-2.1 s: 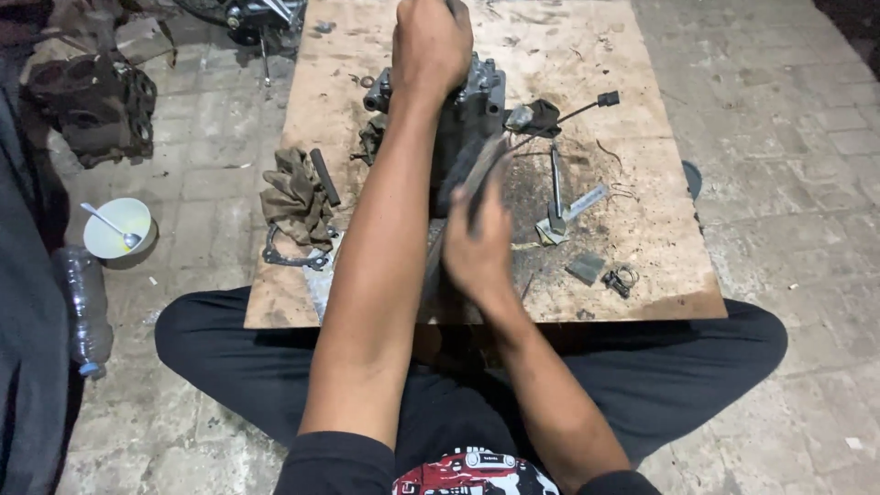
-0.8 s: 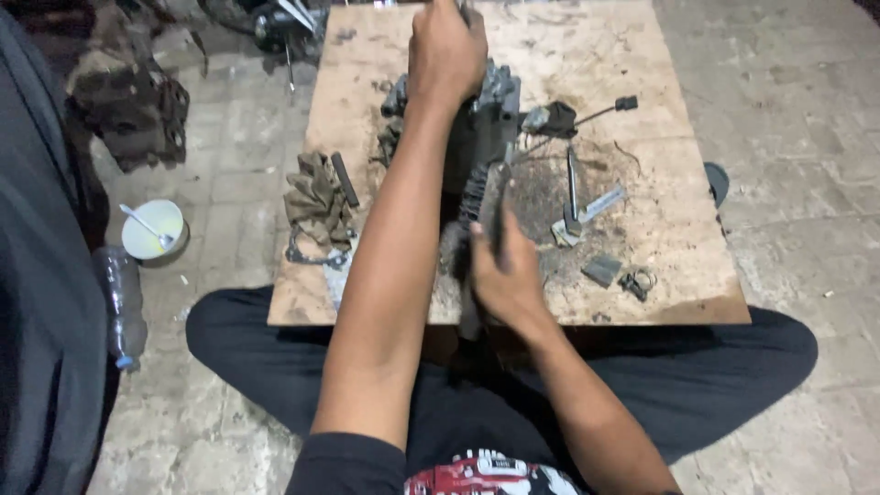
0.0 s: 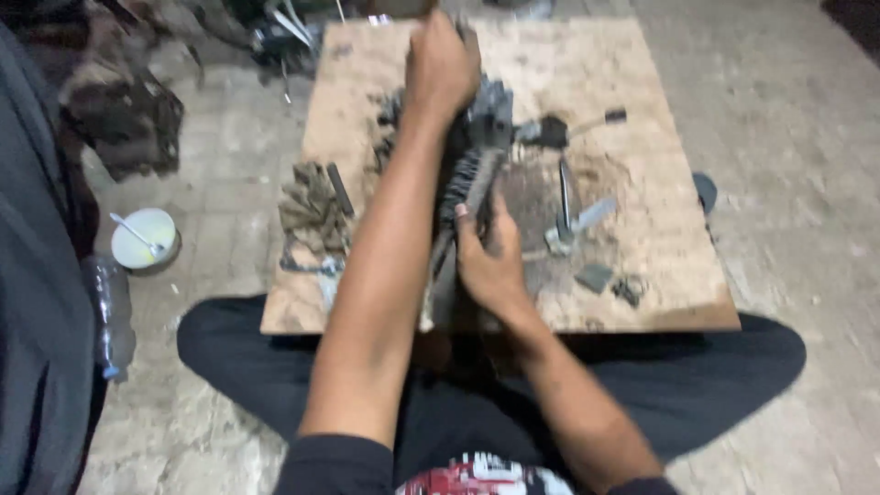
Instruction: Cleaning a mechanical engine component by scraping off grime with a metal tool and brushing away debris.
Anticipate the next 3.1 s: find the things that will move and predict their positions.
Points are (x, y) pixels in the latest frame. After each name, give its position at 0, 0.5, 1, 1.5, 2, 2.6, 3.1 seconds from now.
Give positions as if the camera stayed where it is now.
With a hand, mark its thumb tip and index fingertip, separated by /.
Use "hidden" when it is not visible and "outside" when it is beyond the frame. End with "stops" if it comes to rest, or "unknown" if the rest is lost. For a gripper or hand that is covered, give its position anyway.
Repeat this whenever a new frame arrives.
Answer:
wire brush with wooden handle: (462, 220) (498, 233) (517, 199) (507, 182) (519, 173) (459, 317) (548, 251)
left hand: (466, 32)/(452, 39) (468, 29)/(458, 20) (471, 34)/(461, 40) (473, 31)/(467, 35) (475, 32)/(465, 38) (473, 36)/(462, 36) (475, 31)/(467, 42)
right hand: (464, 214)/(482, 169) (496, 223)/(522, 183) (525, 165)/(531, 144) (514, 160)/(545, 131) (525, 150)/(553, 120) (448, 310)/(446, 249) (539, 241)/(563, 207)

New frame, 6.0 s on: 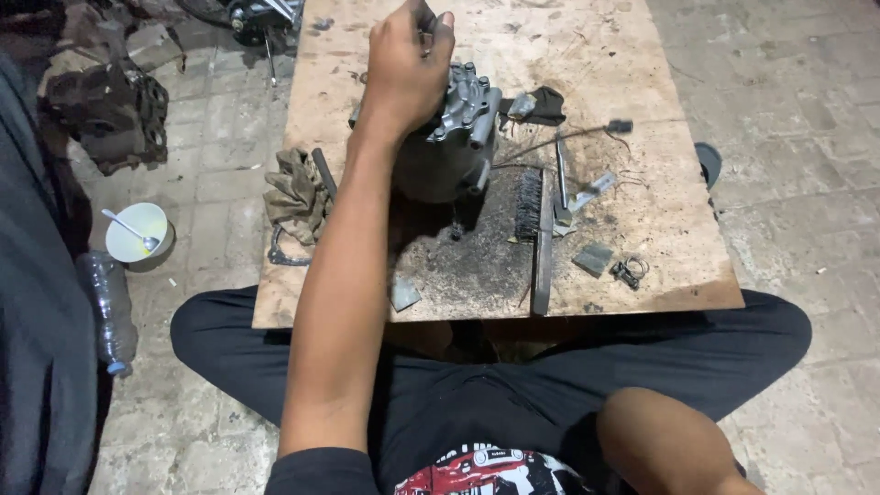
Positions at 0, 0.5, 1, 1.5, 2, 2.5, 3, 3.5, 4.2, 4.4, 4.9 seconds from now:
wire brush with wooden handle: (540, 234) (538, 237) (536, 205) (499, 154) (507, 143) (510, 159) (510, 195) (509, 176) (512, 167) (489, 206) (506, 148)
left hand: (446, 19)/(440, 38) (437, 42)/(425, 68) (445, 56)/(426, 67) (436, 55)/(423, 59) (434, 42)/(423, 52) (433, 39)/(421, 51) (439, 44)/(427, 51) (437, 40)/(426, 51) (440, 41)/(429, 51) (437, 35)/(424, 43) (436, 36)/(425, 42)

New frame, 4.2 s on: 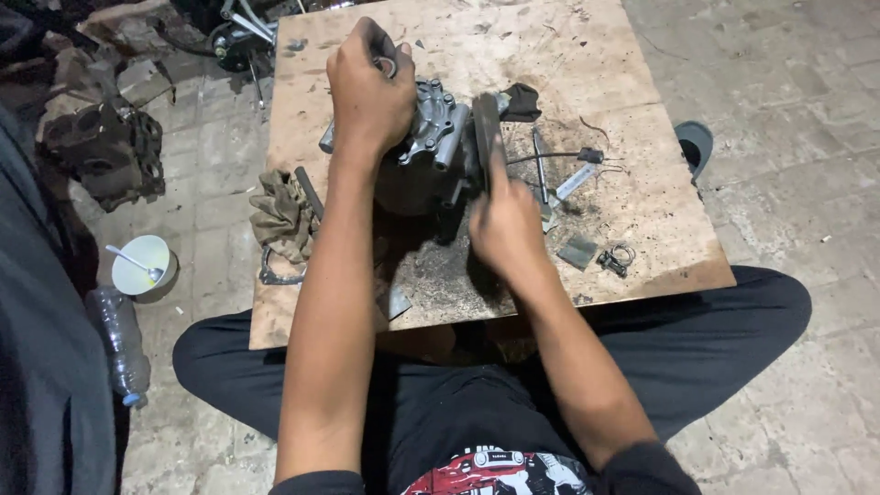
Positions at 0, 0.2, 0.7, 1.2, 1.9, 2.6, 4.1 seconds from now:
wire brush with wooden handle: (491, 165) (473, 206) (483, 146) (482, 166) (488, 195) (481, 142) (480, 207)
right hand: (490, 199)/(499, 137) (478, 245)/(481, 185) (486, 182)/(493, 117) (494, 206)/(495, 141) (498, 250)/(499, 179) (493, 178)/(489, 113) (484, 241)/(494, 186)

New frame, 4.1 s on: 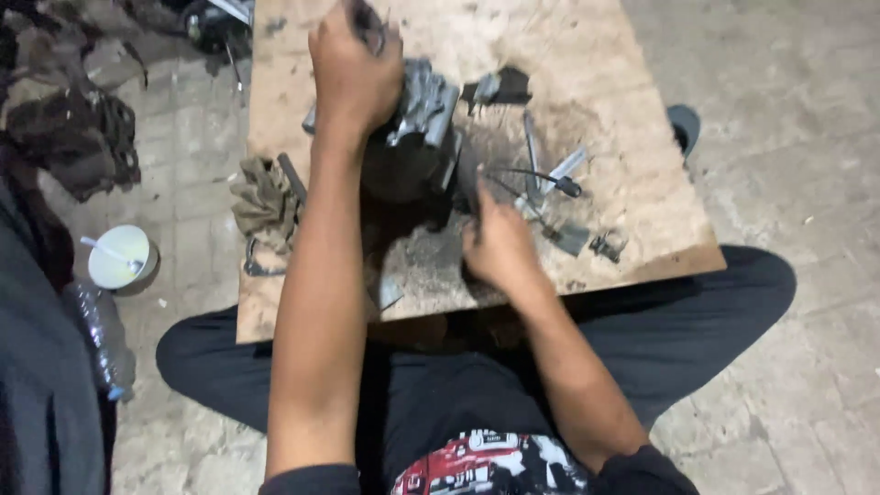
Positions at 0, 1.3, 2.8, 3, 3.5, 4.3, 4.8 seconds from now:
grey metal engine component with cable: (401, 129) (336, 159) (312, 171) (307, 162) (306, 156) (305, 156) (309, 162)
wire brush with wooden handle: (472, 195) (478, 206) (419, 194) (401, 235) (405, 192) (404, 211) (401, 177)
left hand: (388, 27)/(376, 30) (266, 84)/(253, 80) (223, 117)/(207, 115) (211, 108)/(200, 107) (208, 112)/(193, 104) (209, 105)/(190, 96) (214, 114)/(183, 95)
right hand: (476, 230)/(486, 173) (471, 250)/(488, 186) (402, 210)/(427, 148) (396, 259)/(415, 199) (392, 213)/(412, 148) (390, 235)/(398, 177) (393, 212)/(384, 188)

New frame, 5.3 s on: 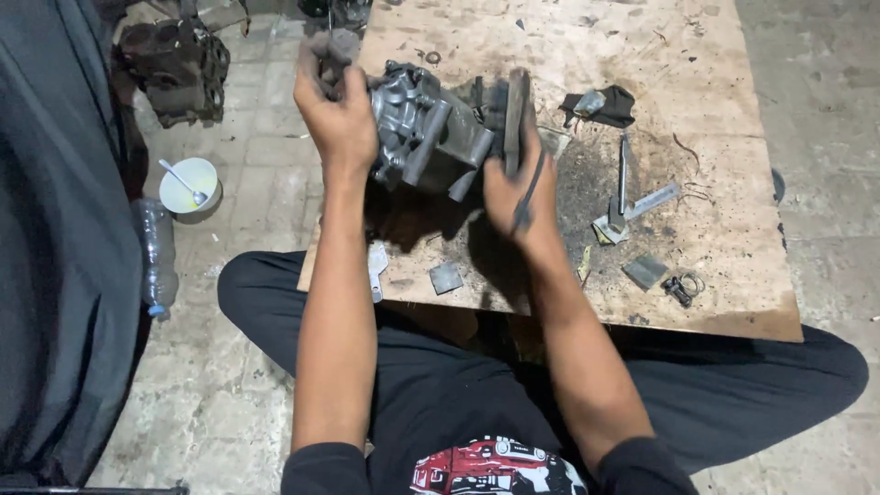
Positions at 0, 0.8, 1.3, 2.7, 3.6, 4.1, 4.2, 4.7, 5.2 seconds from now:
grey metal engine component with cable: (421, 129) (416, 108) (436, 101) (438, 64) (399, 76) (406, 69) (414, 76) (434, 74) (440, 63)
wire brush with wooden handle: (514, 143) (492, 232) (496, 161) (495, 151) (467, 67) (470, 69) (469, 134) (502, 75) (512, 65)
left hand: (354, 70)/(348, 47) (337, 53)/(329, 55) (379, 52)/(368, 37) (382, 2)/outside (329, 47)/(302, 25) (336, 33)/(311, 11) (347, 32)/(326, 13) (382, 25)/(366, 5) (382, 10)/outside
right hand: (498, 162)/(522, 100) (488, 253)/(501, 202) (480, 184)/(518, 127) (482, 181)/(525, 118) (467, 119)/(488, 42) (462, 117)/(488, 52) (462, 173)/(491, 112) (491, 104)/(524, 40) (502, 89)/(538, 24)

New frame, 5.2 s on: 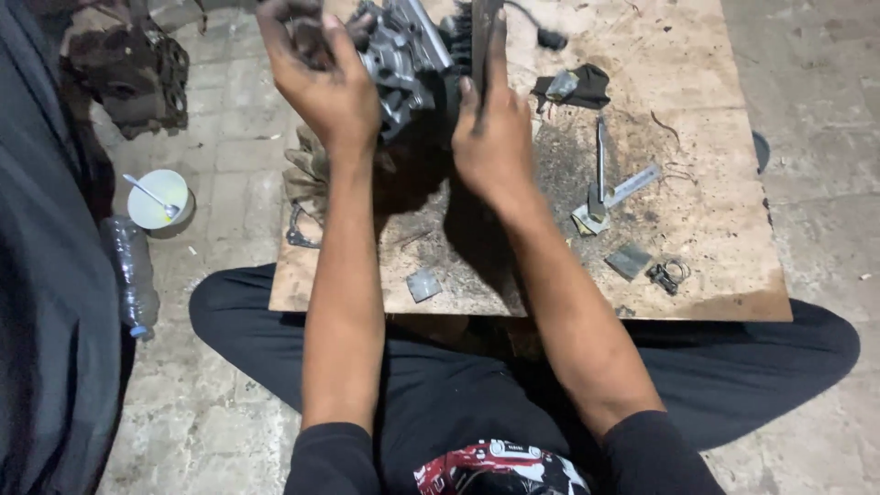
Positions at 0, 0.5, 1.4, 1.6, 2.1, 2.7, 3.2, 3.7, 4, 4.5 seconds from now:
grey metal engine component with cable: (401, 69) (414, 88) (455, 149) (466, 151) (470, 149) (450, 169) (463, 144) (467, 128) stops
wire brush with wooden handle: (480, 63) (481, 171) (533, 212) (599, 211) (598, 220) (544, 220) (519, 155) (520, 130) (522, 144) (522, 132)
left hand: (333, 17)/outside (347, 30)/(329, 8) (452, 90)/(485, 22) (456, 91)/(489, 28) (458, 89)/(489, 33) (412, 110)/(411, 80) (451, 69)/(447, 22) (456, 42)/(447, 9) (458, 46)/(449, 12) (458, 49)/(448, 28)
right hand: (472, 89)/(502, 19) (476, 197)/(497, 134) (536, 208)/(556, 160) (626, 204)/(556, 188) (625, 213)/(567, 170) (549, 220)/(561, 175) (515, 165)/(535, 111) (515, 146)/(530, 93) (518, 159)/(533, 102) (524, 153)/(530, 94)

